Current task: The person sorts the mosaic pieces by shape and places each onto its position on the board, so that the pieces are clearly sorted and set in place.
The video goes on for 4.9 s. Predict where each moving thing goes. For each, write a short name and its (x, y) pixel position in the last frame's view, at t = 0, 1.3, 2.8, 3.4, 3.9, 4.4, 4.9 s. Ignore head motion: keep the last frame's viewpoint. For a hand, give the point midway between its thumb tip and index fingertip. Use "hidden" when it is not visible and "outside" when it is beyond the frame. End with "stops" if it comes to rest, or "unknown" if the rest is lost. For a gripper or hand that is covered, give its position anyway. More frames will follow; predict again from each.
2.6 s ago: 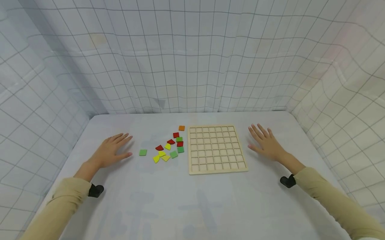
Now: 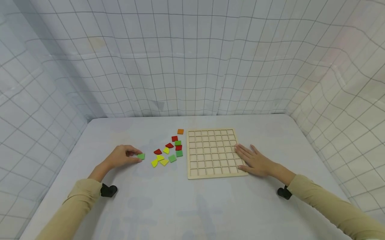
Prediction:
light green square tile: (141, 156) (157, 146) (189, 138) (201, 134) (210, 130) (219, 131) (225, 129)
left hand: (135, 157) (152, 146) (184, 138) (196, 134) (205, 131) (214, 130) (220, 129)

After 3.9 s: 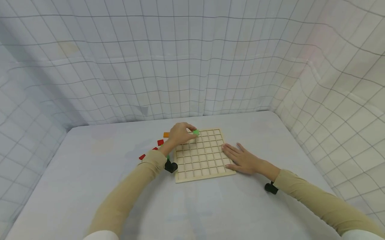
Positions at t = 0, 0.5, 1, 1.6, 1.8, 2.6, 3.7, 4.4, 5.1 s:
light green square tile: (196, 132) (205, 132) (211, 129) (216, 130) stops
left hand: (191, 133) (200, 132) (206, 130) (210, 130) (210, 130) (211, 130) (211, 130) (198, 127) (179, 126)

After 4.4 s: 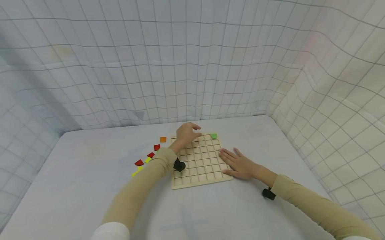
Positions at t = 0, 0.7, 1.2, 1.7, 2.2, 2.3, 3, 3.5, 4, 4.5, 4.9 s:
orange square tile: (163, 139) (163, 139) (163, 139) (163, 139) (163, 139) (163, 139) (163, 139) (163, 140) (163, 139) (165, 138) (172, 133)
left hand: (195, 132) (176, 130) (162, 133) (155, 136) (156, 139) (157, 138) (157, 140) (157, 140) (157, 139) (160, 139) (167, 134)

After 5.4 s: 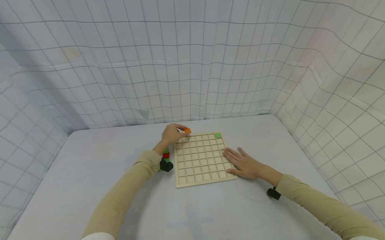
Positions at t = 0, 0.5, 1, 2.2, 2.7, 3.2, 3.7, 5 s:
orange square tile: (188, 131) (196, 131) (202, 132) (211, 135) stops
left hand: (182, 131) (190, 132) (197, 133) (206, 135) (206, 135) (206, 135) (207, 135) (198, 130)

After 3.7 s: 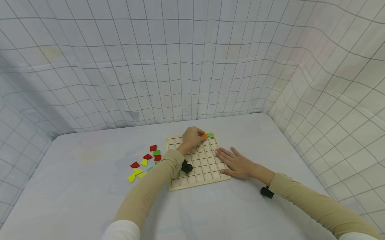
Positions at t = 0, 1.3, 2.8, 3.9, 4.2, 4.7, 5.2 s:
left hand: (200, 136) (191, 131) (156, 135) (143, 144) (144, 145) (147, 147) (147, 148)

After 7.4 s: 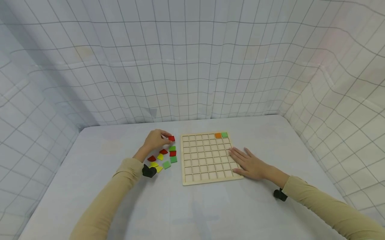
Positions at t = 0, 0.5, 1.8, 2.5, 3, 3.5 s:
red square tile: (171, 139) (179, 136) (203, 136) (210, 135) stops
left hand: (166, 139) (174, 137) (197, 137) (204, 135) stops

